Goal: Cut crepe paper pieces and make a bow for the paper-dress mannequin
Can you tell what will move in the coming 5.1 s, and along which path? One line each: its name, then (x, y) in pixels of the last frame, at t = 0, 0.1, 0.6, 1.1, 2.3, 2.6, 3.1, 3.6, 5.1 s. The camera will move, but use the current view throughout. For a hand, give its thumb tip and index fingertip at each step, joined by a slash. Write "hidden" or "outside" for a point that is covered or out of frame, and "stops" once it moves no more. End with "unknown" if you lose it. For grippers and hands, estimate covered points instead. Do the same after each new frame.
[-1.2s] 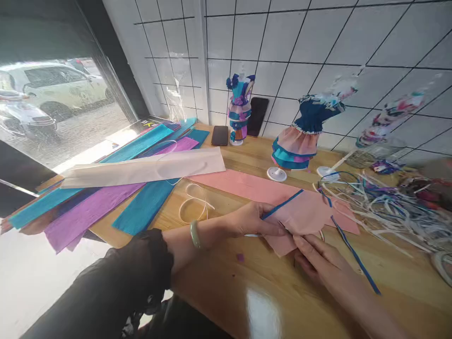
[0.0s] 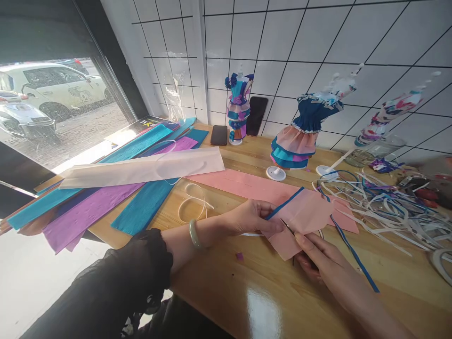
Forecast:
black and yellow thread snips: (293, 235) (292, 236) (291, 235) (290, 234) (292, 233) (291, 233) (291, 234) (294, 234) (301, 319)
wide pink crepe sheet with blue trim: (302, 214) (305, 215) (326, 213) (324, 230) (330, 227) (331, 222) (329, 218) (328, 215) (295, 269)
left hand: (286, 232)/(290, 224) (289, 234)/(295, 224) (290, 236)/(299, 225) (290, 238)/(298, 229) (286, 229)/(293, 219) (286, 231)/(293, 212) (283, 229)/(289, 206) (283, 228)/(287, 203) (255, 203)/(260, 177)
right hand: (294, 233)/(296, 254) (293, 234)/(297, 255) (291, 233)/(297, 257) (291, 234)/(289, 249) (291, 231)/(292, 246) (290, 231)/(293, 250) (292, 232)/(298, 255) (293, 230)/(296, 252) (298, 300)/(289, 334)

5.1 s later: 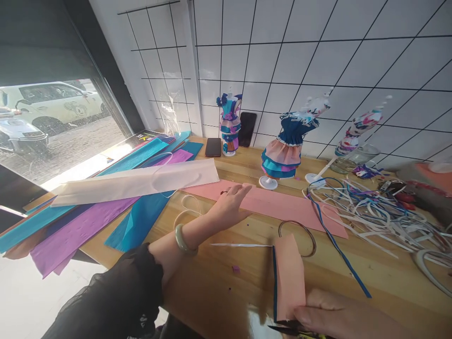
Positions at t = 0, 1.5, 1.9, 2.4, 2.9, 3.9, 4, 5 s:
black and yellow thread snips: (297, 331) (294, 330) (297, 334) (362, 268) (339, 241) (324, 241) (324, 240) (315, 243)
wide pink crepe sheet with blue trim: (289, 278) (284, 276) (284, 283) (292, 233) (289, 228) (282, 242) (280, 241) (275, 245)
left hand: (249, 213)/(253, 187) (261, 218)/(278, 205) (274, 264)/(295, 264) (275, 231)/(266, 236) (278, 232)/(273, 235) (285, 242)/(276, 247) (281, 238)/(276, 241) (287, 244)/(282, 246)
right hand: (292, 310)/outside (284, 309)/outside (289, 315)/outside (372, 263)/(340, 280) (318, 233)/(320, 242) (299, 235)/(320, 255) (298, 236)/(319, 255) (291, 239)/(299, 250)

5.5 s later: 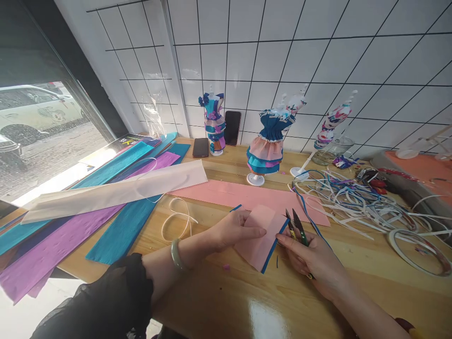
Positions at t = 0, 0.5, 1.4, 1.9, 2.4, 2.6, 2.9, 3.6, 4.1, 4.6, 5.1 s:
black and yellow thread snips: (299, 234) (299, 233) (295, 234) (284, 244) (284, 248) (284, 248) (282, 248) (279, 244) stops
wide pink crepe sheet with blue trim: (261, 237) (262, 237) (257, 237) (251, 227) (255, 231) (255, 234) stops
left hand: (268, 233)/(268, 234) (269, 235)/(270, 232) (270, 238)/(271, 224) (259, 224)/(261, 221) (260, 230)/(262, 227) (263, 233)/(263, 231) (265, 233)/(267, 230) (263, 232)/(265, 227) (263, 232)/(266, 225) (261, 232)/(263, 229) (262, 234)/(266, 227)
right hand: (277, 233)/(286, 243) (276, 233)/(284, 243) (276, 233)/(285, 245) (281, 231)/(275, 248) (277, 234)/(272, 254) (276, 235)/(273, 255) (275, 236)/(276, 256) (275, 236)/(279, 258) (274, 235)/(276, 258) (275, 236)/(278, 257) (273, 237)/(282, 261)

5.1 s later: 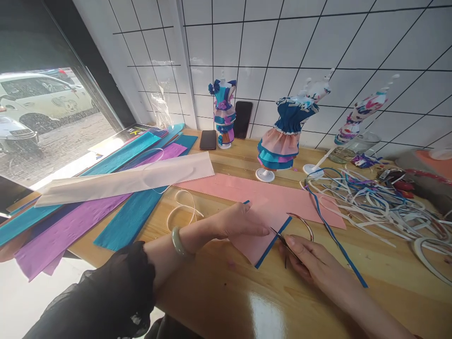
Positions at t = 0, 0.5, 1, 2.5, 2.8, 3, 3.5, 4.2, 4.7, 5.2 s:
wide pink crepe sheet with blue trim: (262, 234) (261, 234) (262, 234) (259, 246) (258, 246) (257, 246) (260, 242) (264, 253) stops
left hand: (273, 233)/(276, 225) (272, 233)/(279, 224) (273, 234)/(277, 231) (277, 244)/(283, 233) unknown
right hand: (284, 237)/(292, 262) (284, 237)/(284, 260) (285, 237)/(284, 259) (281, 241)/(294, 267) (280, 240)/(296, 268) (281, 240)/(297, 268) (283, 237)/(299, 267) (279, 239)/(280, 258) (279, 238)/(281, 259) (279, 239)/(285, 260)

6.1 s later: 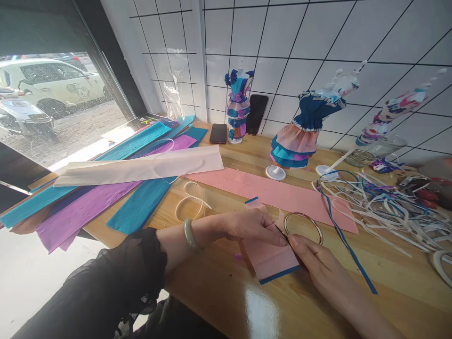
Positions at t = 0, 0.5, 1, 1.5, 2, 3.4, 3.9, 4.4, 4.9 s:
black and yellow thread snips: (289, 241) (289, 243) (300, 241) (307, 244) (285, 248) (283, 269) stops
wide pink crepe sheet with blue trim: (270, 254) (270, 257) (267, 266) (253, 266) stops
small pink crepe strip with blue ends: (256, 205) (256, 205) (256, 205) (256, 205) (256, 205) (265, 211) (269, 219) (280, 235) (279, 231)
small pink crepe strip with blue ends: hidden hidden (278, 225) (281, 229) (268, 221) (281, 251) (289, 250) (292, 231) (288, 231)
left hand: (291, 245)/(272, 251) (292, 249)/(267, 249) (285, 265)/(277, 268) (281, 204)/(266, 235) (276, 220)/(270, 231) (257, 202)/(254, 200) (274, 211)/(270, 205) (286, 216)/(276, 216) (285, 211)/(276, 213)
right hand: (286, 238)/(283, 256) (286, 238)/(288, 259) (298, 233)/(299, 257) (300, 235)/(294, 256) (276, 251)/(266, 253) (282, 250)/(274, 239) (289, 244)/(283, 233) (299, 235)/(298, 224) (296, 235)/(297, 221)

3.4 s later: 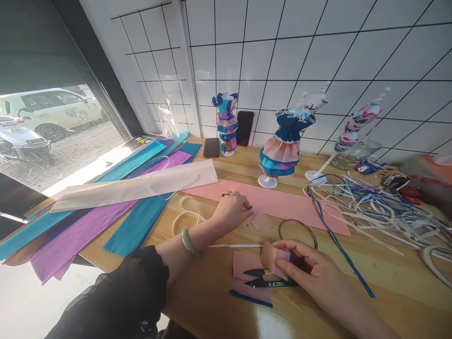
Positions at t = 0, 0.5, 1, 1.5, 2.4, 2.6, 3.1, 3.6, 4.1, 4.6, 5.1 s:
small pink crepe strip with blue ends: (260, 220) (263, 229) (273, 244) (272, 240) (278, 237) (278, 237) (279, 237) (278, 238) (283, 232) (301, 234) (300, 234)
small pink crepe strip with blue ends: (277, 260) (284, 259) (286, 239) (282, 240) (280, 238) (280, 238) (280, 238) (279, 238) (285, 233) (302, 235) (301, 235)
left hand: (252, 212)/(249, 210) (267, 220)/(264, 214) (277, 224)/(269, 225) (276, 219)/(268, 222) (284, 232)/(270, 223) (283, 231)/(270, 223) (281, 230)/(272, 223) (281, 228)/(275, 220) (271, 211)/(277, 223) (266, 209)/(265, 210) (263, 224)/(266, 217)
right hand: (278, 259)/(270, 249) (283, 253)/(278, 242) (291, 243)/(291, 231) (290, 242)/(290, 229) (286, 242)/(287, 226) (287, 241)/(286, 227) (285, 243)/(280, 244) (284, 243)/(287, 256) (293, 237)/(296, 254) (308, 230)/(304, 239) (308, 232)/(306, 242)

